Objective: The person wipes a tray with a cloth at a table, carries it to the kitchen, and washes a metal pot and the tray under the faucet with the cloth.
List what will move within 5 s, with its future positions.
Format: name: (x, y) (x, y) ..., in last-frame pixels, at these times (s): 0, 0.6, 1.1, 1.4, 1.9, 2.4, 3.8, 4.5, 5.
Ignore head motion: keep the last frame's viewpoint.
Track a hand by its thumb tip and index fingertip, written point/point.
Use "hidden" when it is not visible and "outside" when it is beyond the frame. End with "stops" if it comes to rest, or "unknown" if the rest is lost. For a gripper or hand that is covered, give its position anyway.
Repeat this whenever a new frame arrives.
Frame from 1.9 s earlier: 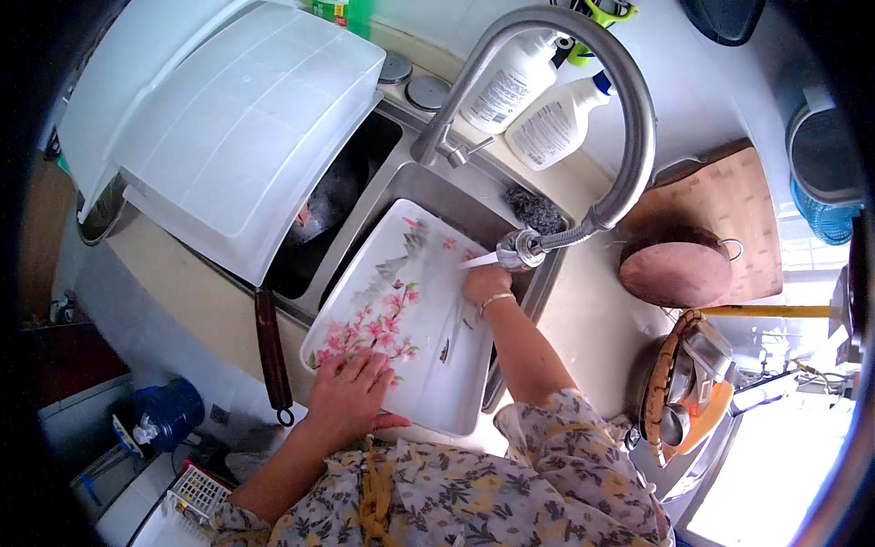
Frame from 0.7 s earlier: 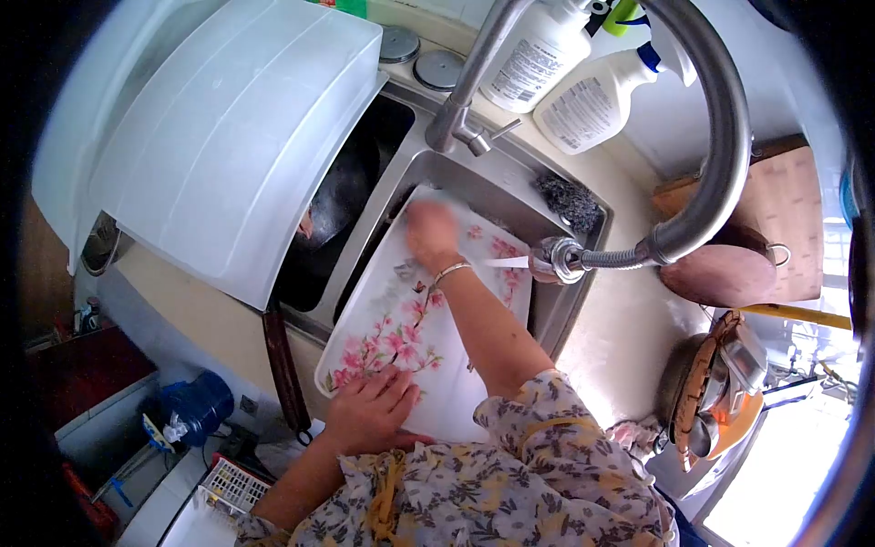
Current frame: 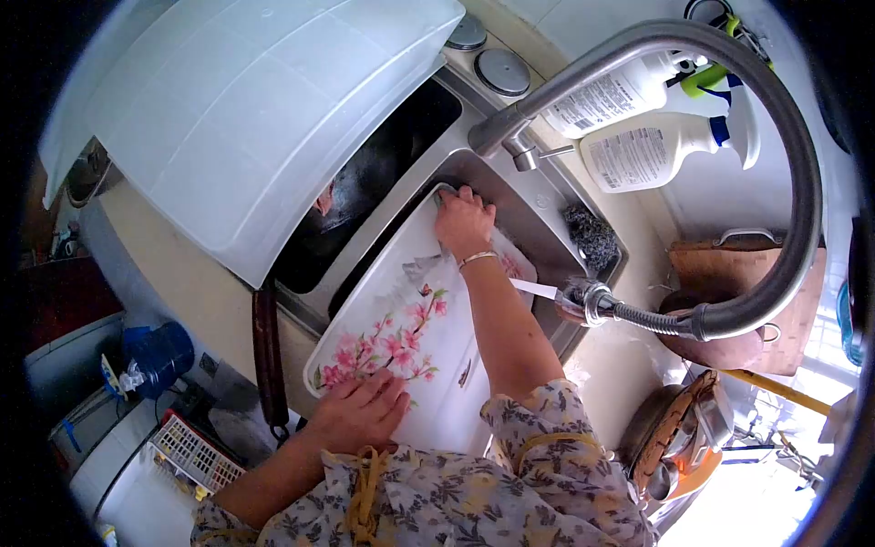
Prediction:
white tray with pink blossoms: (421, 328) (422, 327) (429, 331) (423, 334) (412, 336) (413, 332) (432, 336) (440, 345) (433, 342)
green cloth: (443, 200) (448, 204) hidden hidden hidden hidden (445, 292) (486, 273) (518, 189)
left hand: (392, 434)/(400, 396) (391, 425)/(399, 395) (417, 449)/(397, 395) (418, 452)/(395, 393) (413, 452)/(394, 391) (410, 442)/(390, 392) (413, 449)/(387, 416) (418, 456)/(389, 422) (415, 456)/(385, 414)
right hand: (446, 209)/(445, 198) (452, 217)/(450, 196) (495, 259)/(500, 253) (502, 268)/(510, 271) (499, 307)/(507, 295) (518, 285)/(518, 279) (392, 313)/(371, 298) (490, 250)/(490, 248) (541, 175)/(569, 171)

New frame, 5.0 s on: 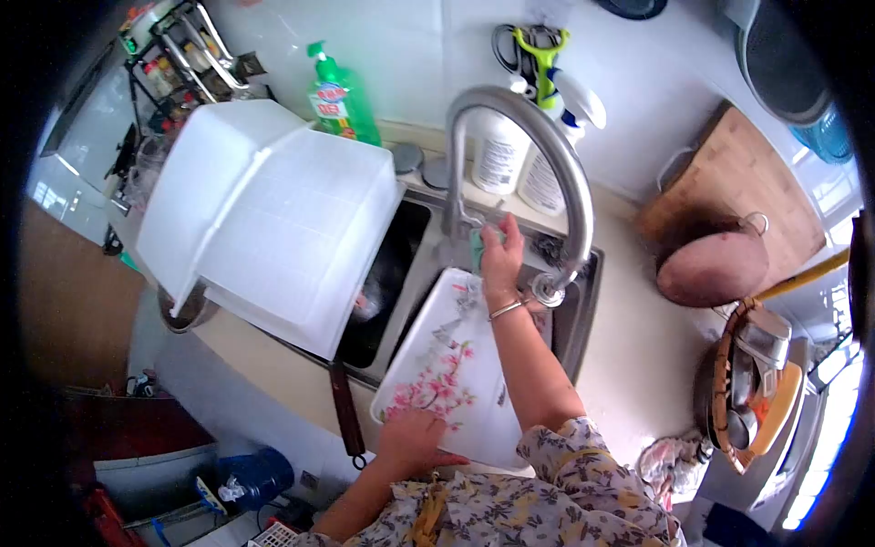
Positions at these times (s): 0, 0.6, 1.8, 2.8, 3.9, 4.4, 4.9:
white tray with pink blossoms: (454, 369) (466, 374) (400, 371) (425, 379) (465, 382) (462, 387) (477, 379)
green cloth: (477, 248) (478, 350) (592, 336) (614, 369) (576, 420) (524, 443) (539, 440)
left hand: (463, 460)/(435, 432) (448, 454)/(440, 439) (286, 474)/(226, 420) (296, 427)/(269, 420) (444, 452)/(447, 455) (441, 476)/(444, 462) (476, 450)/(461, 437)
right hand: (484, 231)/(508, 217) (487, 323)/(471, 324) (608, 312)/(598, 327) (648, 356)/(630, 344) (595, 383)/(595, 386) (540, 411)/(526, 411) (616, 433)/(610, 419)

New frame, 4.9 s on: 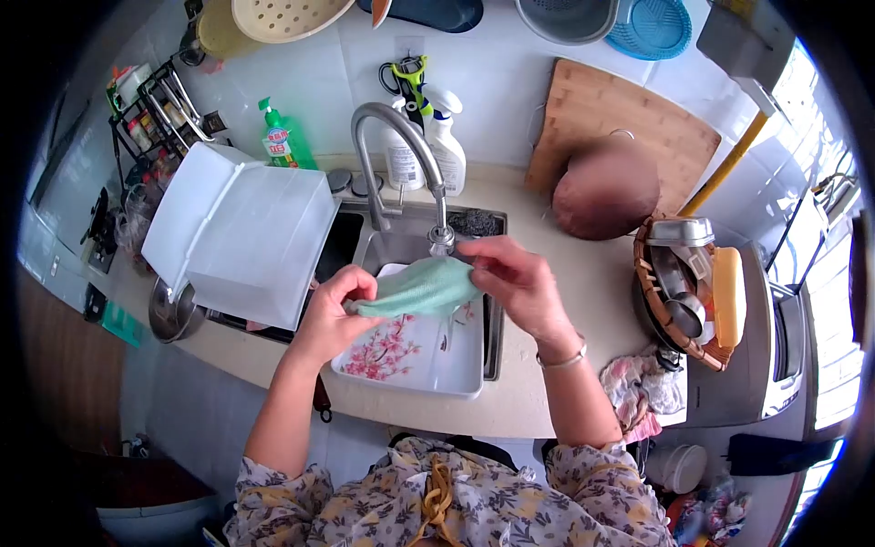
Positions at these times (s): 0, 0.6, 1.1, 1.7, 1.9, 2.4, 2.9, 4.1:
green cloth: (421, 287) (442, 333) (459, 303) (615, 331) (598, 368) (555, 264) (538, 379) (521, 384)
left hand: (384, 315)/(370, 302) (428, 328)/(439, 314) (452, 270)/(442, 262) (500, 388)/(513, 358) (441, 392)/(443, 364) (438, 395)/(438, 371) (434, 392)/(437, 369) (438, 392)/(438, 381)
right hand: (478, 269)/(465, 255) (465, 288)/(454, 289) (516, 275)/(518, 266) (660, 349)/(644, 322) (569, 397)/(573, 374) (515, 255)/(525, 245) (488, 403)/(497, 384) (506, 416)/(511, 400)

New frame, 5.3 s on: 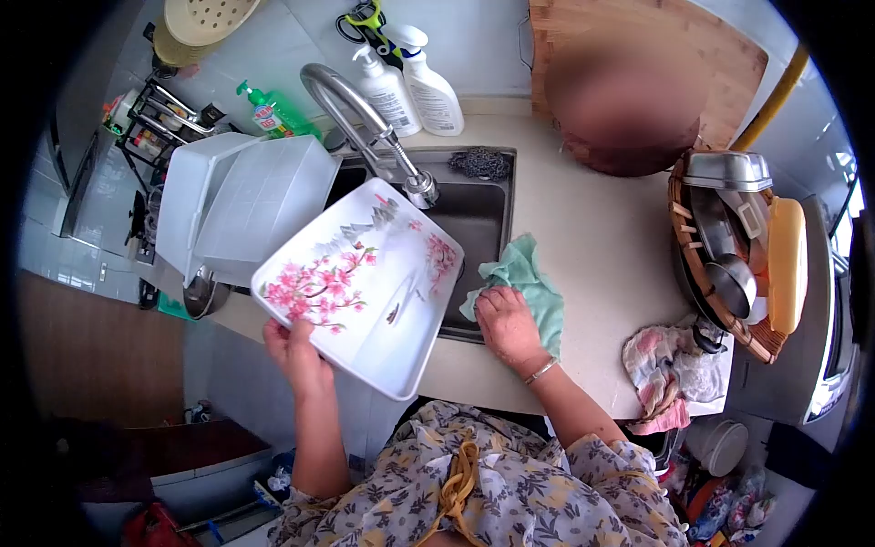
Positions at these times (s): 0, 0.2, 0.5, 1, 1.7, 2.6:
white tray with pink blossoms: (364, 284) (313, 278) (280, 280) (282, 293) (251, 305) (205, 321)
green cloth: (522, 290) (521, 291) (521, 288) (460, 291) (325, 173) (354, 238)
left hand: (305, 321)/(285, 308) (251, 331)/(231, 318) (223, 339)/(201, 332) (220, 358)/(201, 350) (189, 376)/(166, 355) (148, 414)/(130, 404)
right hand: (482, 314)/(482, 306) (483, 316)/(482, 307) (484, 318)/(481, 308) (467, 251)/(456, 245) (310, 188)/(319, 169) (342, 201)/(333, 196)

